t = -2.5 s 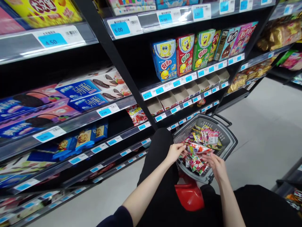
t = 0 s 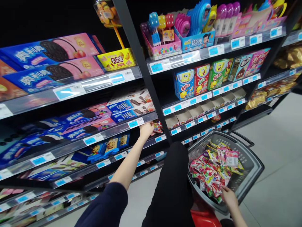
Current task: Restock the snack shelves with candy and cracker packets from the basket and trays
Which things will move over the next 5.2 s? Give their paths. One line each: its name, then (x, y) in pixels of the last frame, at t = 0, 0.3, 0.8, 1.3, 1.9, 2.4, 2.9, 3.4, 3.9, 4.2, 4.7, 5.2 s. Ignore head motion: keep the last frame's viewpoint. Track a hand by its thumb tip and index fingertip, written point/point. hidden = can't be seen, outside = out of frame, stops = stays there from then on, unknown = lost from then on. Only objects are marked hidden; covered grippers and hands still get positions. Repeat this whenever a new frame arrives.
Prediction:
red cola gummy packet: (156, 128) (157, 141) (203, 169) (205, 170) (203, 173) (208, 175) (208, 169) (209, 174) (211, 174) (214, 174) (211, 175) (220, 189)
left hand: (153, 122)/(153, 122) (151, 143)/(153, 143) (194, 169)/(195, 167) (201, 174)/(200, 169) (198, 169)/(196, 170) (193, 170)/(198, 167) (198, 165)/(196, 169) (200, 167)/(197, 175) (202, 168)/(198, 175) (198, 163)/(201, 171) (201, 172)/(199, 170) (180, 153)/(183, 154)
right hand: (221, 178)/(220, 179) (210, 174)/(210, 177) (214, 177)/(216, 166) (215, 177)/(213, 177) (212, 175)/(215, 180) (222, 177)/(218, 174) (219, 174)/(218, 181) (222, 172)/(222, 181) (223, 176)/(225, 183) (232, 176)/(225, 179) (223, 179)/(223, 177) (224, 183)/(219, 184)

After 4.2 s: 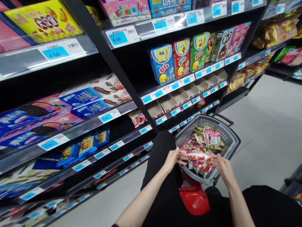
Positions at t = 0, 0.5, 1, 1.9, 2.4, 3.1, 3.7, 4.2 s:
red cola gummy packet: (197, 156) (195, 157) (204, 168) (197, 164) hidden hidden hidden hidden
red cola gummy packet: (138, 118) (138, 118) (138, 118) (136, 120) (175, 162) (192, 154) (192, 156) (192, 157)
left hand: (182, 149)/(186, 155) (185, 157)/(184, 155) (164, 142)/(168, 142) (135, 115)/(132, 116) (164, 167)/(166, 171) (181, 152)/(186, 149) (187, 154)/(184, 153) (185, 154)/(184, 152)
right hand: (213, 155)/(207, 159) (205, 159)/(206, 158) (207, 162)/(203, 163) (198, 167)/(198, 169) (195, 158)/(185, 152) (201, 160)/(200, 154) (203, 155)/(203, 159) (204, 155)/(204, 155)

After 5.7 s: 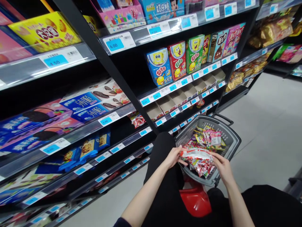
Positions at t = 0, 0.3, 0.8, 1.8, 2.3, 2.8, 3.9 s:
red cola gummy packet: (137, 120) (137, 120) (137, 120) hidden hidden (174, 188) hidden
left hand: (185, 147)/(188, 152) (186, 153)/(183, 142) (184, 152)/(184, 150) unknown
right hand: (211, 156)/(207, 154) (204, 158)/(205, 148) (205, 159)/(202, 158) unknown

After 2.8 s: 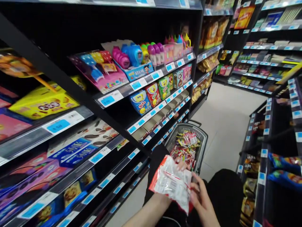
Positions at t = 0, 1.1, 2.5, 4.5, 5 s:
red cola gummy packet: (172, 183) (199, 171) (207, 188) hidden hidden
orange gummy packet: (123, 144) (123, 144) (123, 144) (122, 150) (177, 182)
left hand: (176, 154)/(181, 163) (194, 178)/(195, 176) (195, 177)/(184, 185) (125, 150)/(123, 151) (179, 174)/(184, 165)

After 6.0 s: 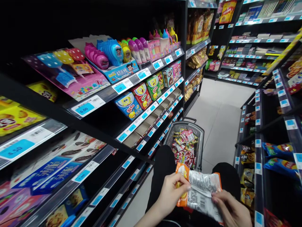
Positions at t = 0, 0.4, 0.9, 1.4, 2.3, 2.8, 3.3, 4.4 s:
orange gummy packet: (199, 192) (201, 194) (203, 189) (200, 187) (188, 186) (187, 162) stops
red cola gummy packet: hidden hidden hidden hidden hidden hidden (112, 162) (187, 180)
left hand: (190, 187)/(189, 190) (189, 184)/(187, 185) (175, 196)/(189, 183) (187, 175)/(180, 190) (155, 168)/(155, 163) unknown
right hand: (213, 200)/(211, 201) (214, 189)/(215, 192) (225, 201)/(215, 191) (215, 188)/(220, 204) (198, 185)/(200, 177) (194, 162)/(193, 162) (194, 175)/(194, 178) (208, 196)/(203, 184)

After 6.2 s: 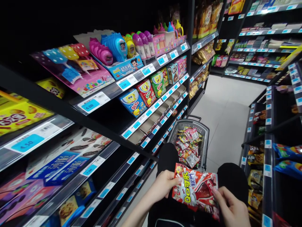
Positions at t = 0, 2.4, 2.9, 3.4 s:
red cola gummy packet: (196, 189) (186, 159) (186, 159) hidden
red cola gummy packet: hidden hidden (156, 173) (205, 194)
right hand: (213, 192)/(217, 206) (199, 186)/(195, 189) (181, 182)/(180, 174) (206, 192)/(202, 183)

